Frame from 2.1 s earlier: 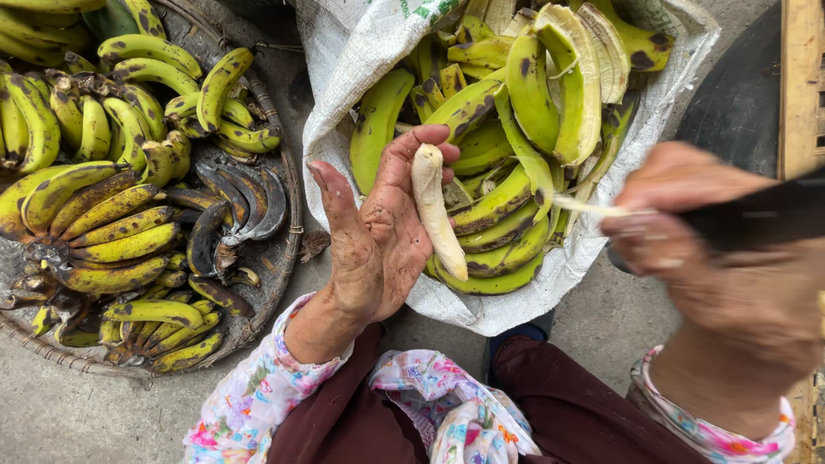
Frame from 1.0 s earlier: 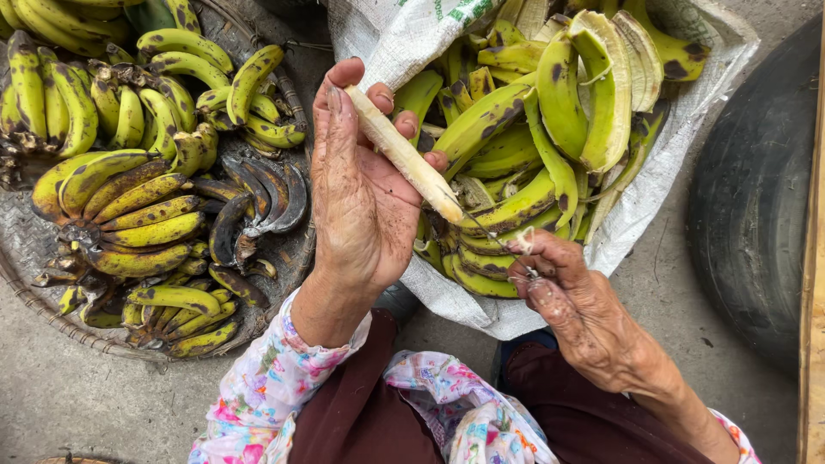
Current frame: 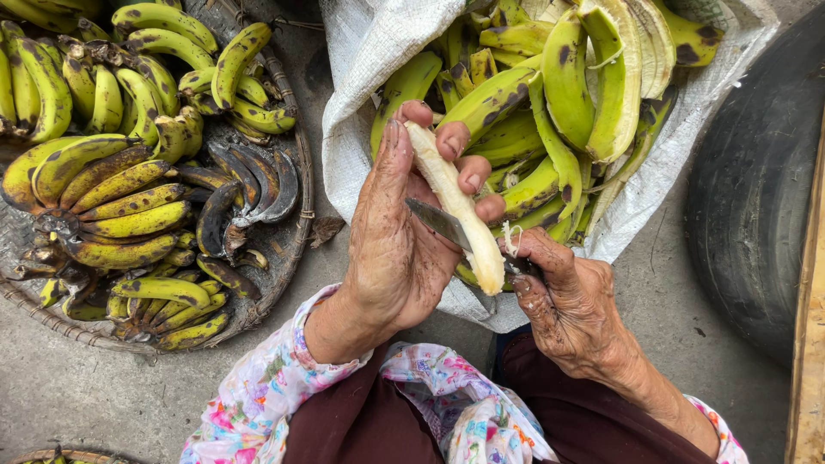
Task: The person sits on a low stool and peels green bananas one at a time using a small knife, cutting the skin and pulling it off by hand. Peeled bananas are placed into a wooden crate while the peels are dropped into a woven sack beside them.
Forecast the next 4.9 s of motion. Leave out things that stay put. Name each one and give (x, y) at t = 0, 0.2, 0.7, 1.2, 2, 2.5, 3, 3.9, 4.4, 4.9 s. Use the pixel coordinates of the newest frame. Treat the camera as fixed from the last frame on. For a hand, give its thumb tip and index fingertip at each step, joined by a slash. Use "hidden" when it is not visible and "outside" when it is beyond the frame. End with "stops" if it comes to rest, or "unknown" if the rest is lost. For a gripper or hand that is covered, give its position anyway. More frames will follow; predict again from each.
dark-bladed knife: (462, 236) (464, 236) (468, 207) (479, 170) outside (790, 202) (491, 204) (535, 162) (753, 168) (483, 156)
peeled banana: (458, 206) (469, 217) (493, 235) (495, 211) hidden hidden hidden hidden hidden hidden
banana: (490, 103) (490, 103) (490, 103) (490, 103) (494, 110) (417, 115) (487, 178) (482, 237) (370, 126) (466, 180)
left hand: (390, 130)/(424, 126) (402, 135)/(435, 137) (430, 151)/(469, 159) (512, 201)/(496, 146) (498, 171)/(482, 68) (434, 149)/(388, 89) (477, 202)/(483, 149) (499, 281)/(496, 197) (339, 134)/(357, 98) (467, 211)/(455, 138)
right hand: (515, 276)/(516, 242) (518, 274)/(519, 240) (522, 256)/(535, 223) (542, 238)/(555, 200) outside (798, 268)/(752, 219) (554, 251)/(570, 168) (580, 226)/(540, 193) (726, 241)/(682, 203) (506, 247)/(530, 172)

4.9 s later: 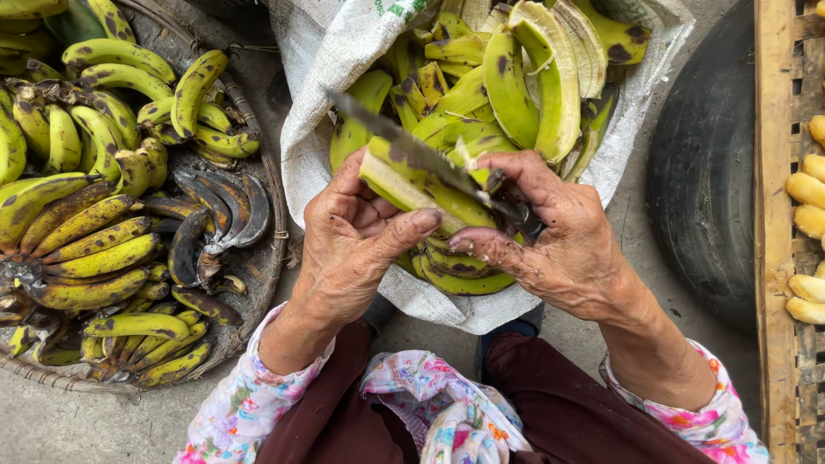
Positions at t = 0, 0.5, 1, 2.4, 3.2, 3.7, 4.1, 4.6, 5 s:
dark-bladed knife: (436, 165) (501, 149) (559, 141) (419, 255) (409, 215) (516, 154) (523, 176) (617, 165) (718, 178)
banana: (419, 191) (448, 221) (447, 219) (371, 200) (425, 245) (424, 233) (457, 239) (452, 241) (621, 242)
spotted green banana peel: hidden (464, 185) (475, 178) (455, 102) stops
left hand: (425, 220)/(408, 150) (438, 250)/(429, 147) (447, 226)/(416, 145) (293, 141)/(328, 147) (301, 166)/(397, 186) (445, 206)/(432, 158) (413, 170)/(444, 192) (411, 177)/(447, 174) (465, 218)/(457, 143)
right hand: (468, 251)/(483, 177) (484, 220)/(493, 186) (500, 191)/(525, 168) (480, 274)/(467, 246) (468, 250)/(470, 212) (503, 225)/(525, 174) (485, 262)/(490, 231) (502, 238)/(531, 178) (632, 258)/(628, 216)

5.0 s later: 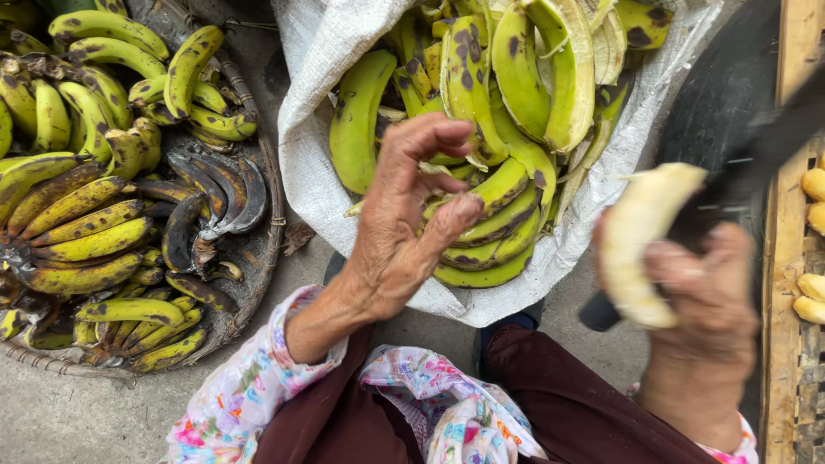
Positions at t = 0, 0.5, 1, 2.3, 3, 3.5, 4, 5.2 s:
dark-bladed knife: (741, 174) (608, 183) (479, 191) (496, 148) (483, 125) (638, 162) (399, 198) (538, 102)
banana: (498, 191) (462, 140) (431, 192) (415, 246) (402, 237) (246, 150) (374, 203) (437, 185)
left hand: (475, 211)/(468, 130) (436, 184)/(432, 119) (436, 202)/(440, 157) (438, 263)/(420, 218) (423, 245)/(412, 199) (224, 157)/(230, 115) (353, 198)/(358, 160) (429, 199)/(408, 133)
right hand: (645, 255)/(642, 212) outside (542, 241)/(552, 159) (526, 213)/(499, 180) (448, 238)/(451, 209) (508, 204)/(541, 144) (442, 229)/(442, 189) (492, 157)/(496, 126)

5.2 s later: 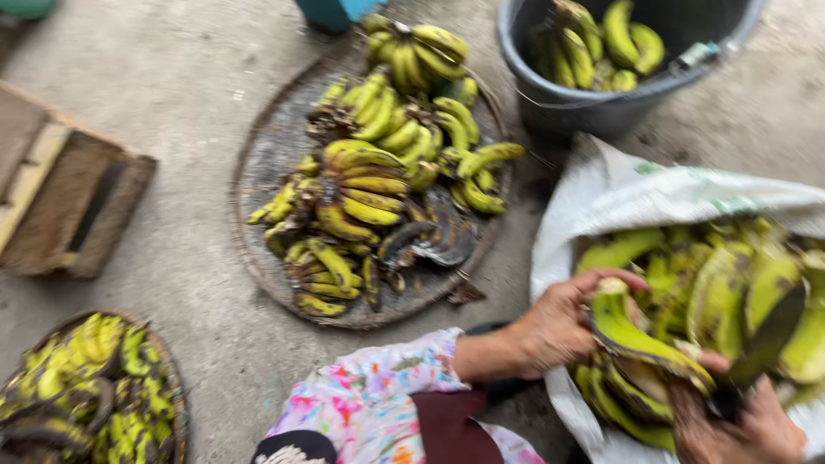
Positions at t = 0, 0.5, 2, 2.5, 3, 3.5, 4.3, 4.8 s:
dark-bladed knife: (763, 345) (703, 305) (579, 360) (577, 343) (580, 328) (612, 279) (746, 406) outside
banana: (638, 345) (581, 305) (594, 302) (609, 328) (613, 368) (621, 332) (600, 347) outside
green banana peel: (651, 351) (705, 291) (657, 281) stops
left hand: (635, 351)/(649, 298) (570, 251)/(598, 237) (562, 238)/(595, 248) (586, 258)/(611, 272) (586, 272)/(619, 299) (651, 317)/(644, 296) (620, 299)/(631, 308) (655, 371)/(672, 304)
right hand: (689, 357)/(708, 338) (722, 377)/(772, 341) (631, 421)/(630, 386) (622, 405)/(635, 374) (625, 400)/(645, 374) (646, 347)/(665, 321) (681, 372)/(726, 344) outside

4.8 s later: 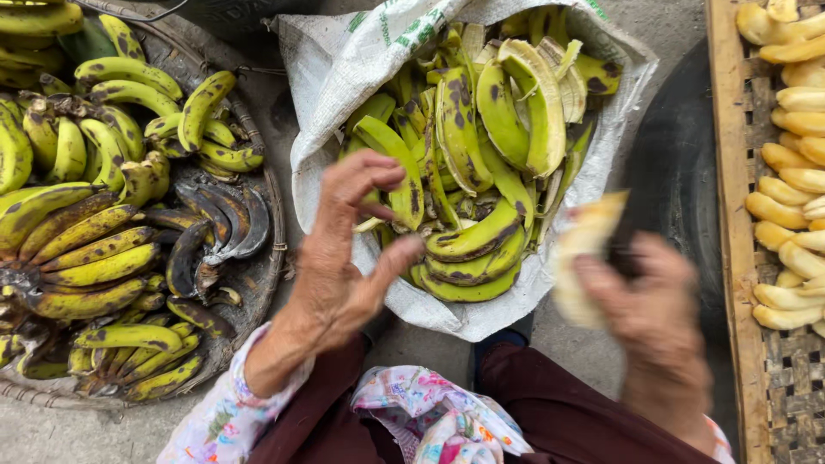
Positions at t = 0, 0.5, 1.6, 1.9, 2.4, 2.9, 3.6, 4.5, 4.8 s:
dark-bladed knife: (638, 213) hidden (490, 211) (445, 224) (440, 201) (473, 198) (465, 190) (501, 156) (603, 197)
banana: (474, 237) (474, 237) (416, 209) (429, 243) (427, 245) (411, 318) (355, 206) (432, 278) (330, 198)
green banana peel: (397, 165) (419, 178) (397, 114) stops
left hand: (420, 249)/(402, 171) (387, 182)/(415, 148) (398, 212)/(422, 200) (412, 237)/(435, 232) (432, 265)/(434, 227) (441, 335)/(427, 297) (401, 236)/(378, 170) (452, 289)/(439, 237) (326, 209)/(330, 152)
right hand: (583, 264)/(584, 228) (754, 303)/(776, 281) (522, 262)/(519, 198) (488, 258)/(500, 186) (488, 255)/(483, 215) (510, 246)/(487, 217) (449, 237)/(447, 206) (463, 216)/(454, 209) (540, 208)/(527, 202)

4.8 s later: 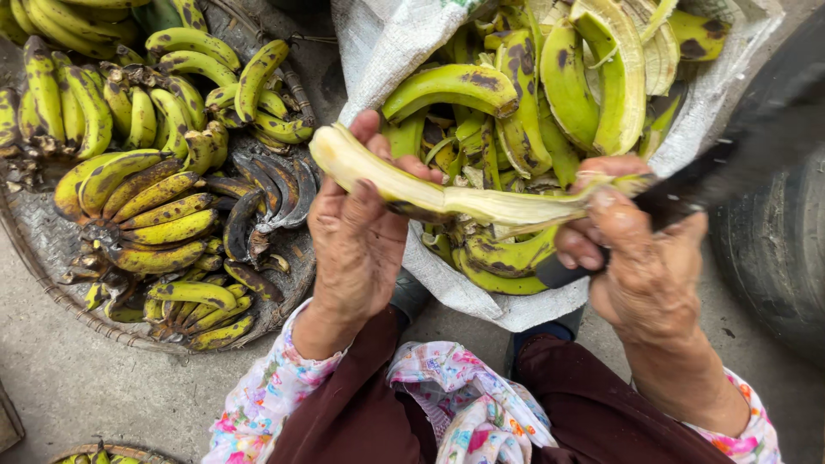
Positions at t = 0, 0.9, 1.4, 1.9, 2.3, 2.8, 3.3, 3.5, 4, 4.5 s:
dark-bladed knife: (690, 187) (469, 226) (483, 214) (579, 203) (535, 169) (472, 235) (432, 249) (425, 246) (420, 232) (417, 209)
banana: (374, 174) (444, 189) (454, 219) (417, 230) (381, 178) (372, 173) (381, 189) (393, 202) (420, 220) (448, 242)
green banana peel with pale inside: hidden hidden (469, 212) (486, 183) (542, 81) stops
left hand: (368, 187)/(376, 125) (421, 216)/(438, 137) (483, 238)/(450, 152) (439, 228)/(435, 148) (297, 129)/(340, 116) (286, 130)/(317, 114) (299, 143)/(334, 133) (312, 145)/(349, 138) (341, 148)/(380, 163) (367, 157)/(409, 168)
right hand: (607, 196)/(592, 187) (510, 245)/(503, 208) (502, 231)/(509, 200) (541, 184)/(555, 168) (551, 223)/(549, 144) (526, 264)/(500, 235) (501, 272)/(479, 245) (494, 267)/(474, 239) (490, 258)/(473, 228) (484, 240)/(480, 210)

